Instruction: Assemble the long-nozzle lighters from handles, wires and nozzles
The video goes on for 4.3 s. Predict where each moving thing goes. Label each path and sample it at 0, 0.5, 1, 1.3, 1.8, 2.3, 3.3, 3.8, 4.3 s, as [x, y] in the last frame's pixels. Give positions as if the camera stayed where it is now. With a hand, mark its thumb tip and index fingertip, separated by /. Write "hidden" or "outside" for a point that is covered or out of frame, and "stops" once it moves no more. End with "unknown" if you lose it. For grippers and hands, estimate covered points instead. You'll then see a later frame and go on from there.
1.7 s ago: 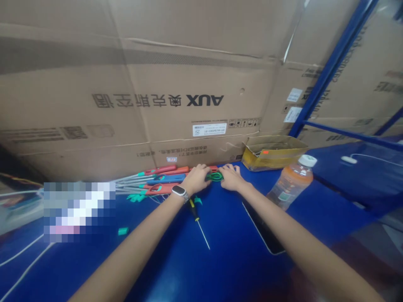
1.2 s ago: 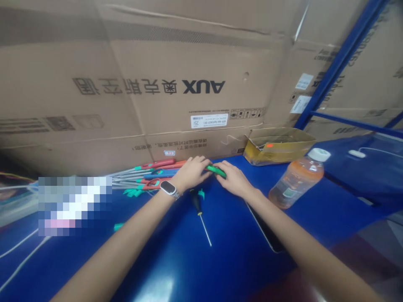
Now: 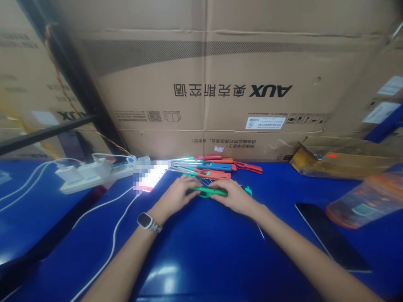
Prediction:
green lighter handle shell half: [211, 190] [210, 193] [209, 185] [210, 177] [211, 166] [209, 162] [211, 167] stops
metal nozzle with wires and gas tank: hidden hidden hidden [212, 183] [212, 183] [212, 183] [203, 173] [208, 166] [208, 154]
left hand: [201, 192]/[206, 189] [198, 191]/[202, 188] [197, 189]/[195, 187] [200, 187]/[198, 171] [195, 174]/[197, 171] [196, 168]/[198, 173] [192, 174]/[198, 176] [201, 166]/[207, 163] [201, 154]/[206, 150]
right hand: [212, 196]/[208, 190] [213, 200]/[208, 191] [223, 190]/[210, 184] [225, 184]/[215, 176] [225, 172]/[214, 163] [216, 169]/[217, 169] [217, 184]/[216, 181] [220, 184]/[216, 180] [218, 168]/[220, 172]

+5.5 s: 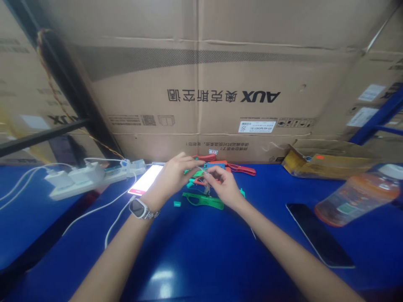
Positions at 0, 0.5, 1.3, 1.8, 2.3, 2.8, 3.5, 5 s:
metal nozzle with wires and gas tank: [200, 167] [198, 178] [198, 185] [199, 183] [199, 182] [200, 184] [199, 189] [202, 186]
left hand: [199, 170]/[205, 164] [198, 180]/[202, 176] [199, 188]/[203, 185] [198, 188]/[197, 187] [199, 185]/[204, 181] [201, 190]/[201, 187] [194, 200]/[195, 199] [196, 199]/[200, 195]
right hand: [204, 174]/[204, 177] [203, 180]/[205, 182] [202, 188]/[204, 187] [204, 186]/[207, 186] [206, 182]/[208, 185] [208, 190]/[203, 191] [200, 193]/[200, 196] [203, 188]/[205, 193]

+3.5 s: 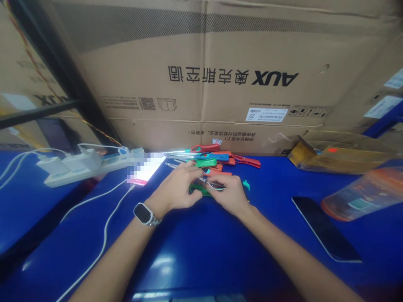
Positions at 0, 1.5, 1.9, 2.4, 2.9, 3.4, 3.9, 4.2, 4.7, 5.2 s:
left hand: [198, 190]/[198, 190] [200, 190]/[203, 186] [200, 189]/[200, 188] [205, 179]/[196, 184] [199, 175]/[191, 182] [198, 181]/[194, 182] [193, 184]/[189, 187] [192, 177]/[188, 189] stops
right hand: [204, 184]/[203, 187] [208, 179]/[209, 184] [208, 188]/[211, 193] [210, 187]/[210, 175] [209, 186]/[211, 180] [210, 182]/[214, 180] [214, 180]/[217, 179] [214, 176]/[216, 175] [219, 174]/[219, 171] [216, 179]/[216, 179]

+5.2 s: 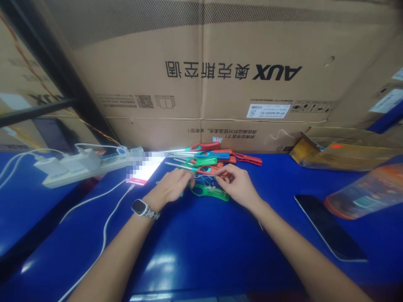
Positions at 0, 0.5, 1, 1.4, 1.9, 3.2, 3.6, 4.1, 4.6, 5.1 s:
left hand: [190, 174]/[191, 188] [191, 177]/[194, 187] [197, 171]/[193, 189] [200, 171]/[194, 188] [199, 178]/[195, 192] [205, 178]/[200, 184] [202, 172]/[194, 182] [205, 174]/[201, 182] [201, 181]/[200, 181] [203, 186]/[204, 186]
right hand: [217, 178]/[216, 178] [202, 184]/[202, 185] [204, 182]/[204, 186] [206, 182]/[207, 186] [206, 184]/[203, 182] [210, 180]/[206, 181] [210, 197]/[212, 192] [218, 182]/[212, 168] [213, 186]/[207, 175] [207, 192]/[205, 185]

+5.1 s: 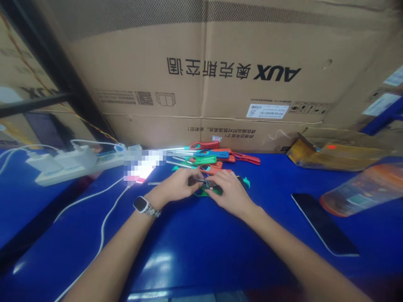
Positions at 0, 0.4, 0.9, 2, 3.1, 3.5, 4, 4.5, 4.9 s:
green lighter handle shell half: [207, 192] [209, 191] [207, 191] [212, 192] [216, 193] [216, 193] [214, 192] [212, 192] [209, 191]
left hand: [203, 184]/[204, 185] [201, 187]/[202, 189] [201, 184]/[201, 183] [207, 199]/[205, 201] [205, 194]/[203, 199] [205, 194]/[204, 198] [205, 193]/[205, 198] [206, 193]/[203, 199] [196, 179]/[197, 183]
right hand: [207, 190]/[205, 183] [206, 195]/[205, 189] [210, 195]/[212, 199] [218, 203]/[211, 201] [215, 188]/[211, 184] [216, 187]/[210, 187] [216, 193]/[213, 187] [214, 193]/[213, 191] [215, 193]/[212, 188]

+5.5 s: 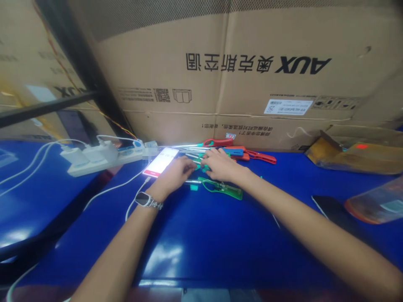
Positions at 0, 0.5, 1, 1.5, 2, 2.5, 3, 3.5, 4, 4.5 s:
small teal plastic trigger: [204, 167] [201, 161] [204, 162] [213, 172] [218, 178] [217, 178] [214, 173] [219, 172] [213, 173] [208, 166]
left hand: [192, 169]/[196, 170] [187, 168]/[187, 164] [190, 165]/[190, 169] [209, 177]/[207, 177] [196, 180]/[201, 180] [201, 173]/[208, 170] [217, 175]/[217, 174] [219, 172]/[217, 173] [223, 179]/[217, 178] [219, 170]/[214, 172]
right hand: [207, 171]/[203, 170] [204, 164]/[201, 164] [206, 164]/[203, 163] [213, 176]/[212, 173] [216, 180]/[218, 180] [217, 179]/[217, 180] [216, 179]/[211, 176] [219, 173]/[221, 178] [214, 171]/[216, 178] [215, 181]/[214, 172]

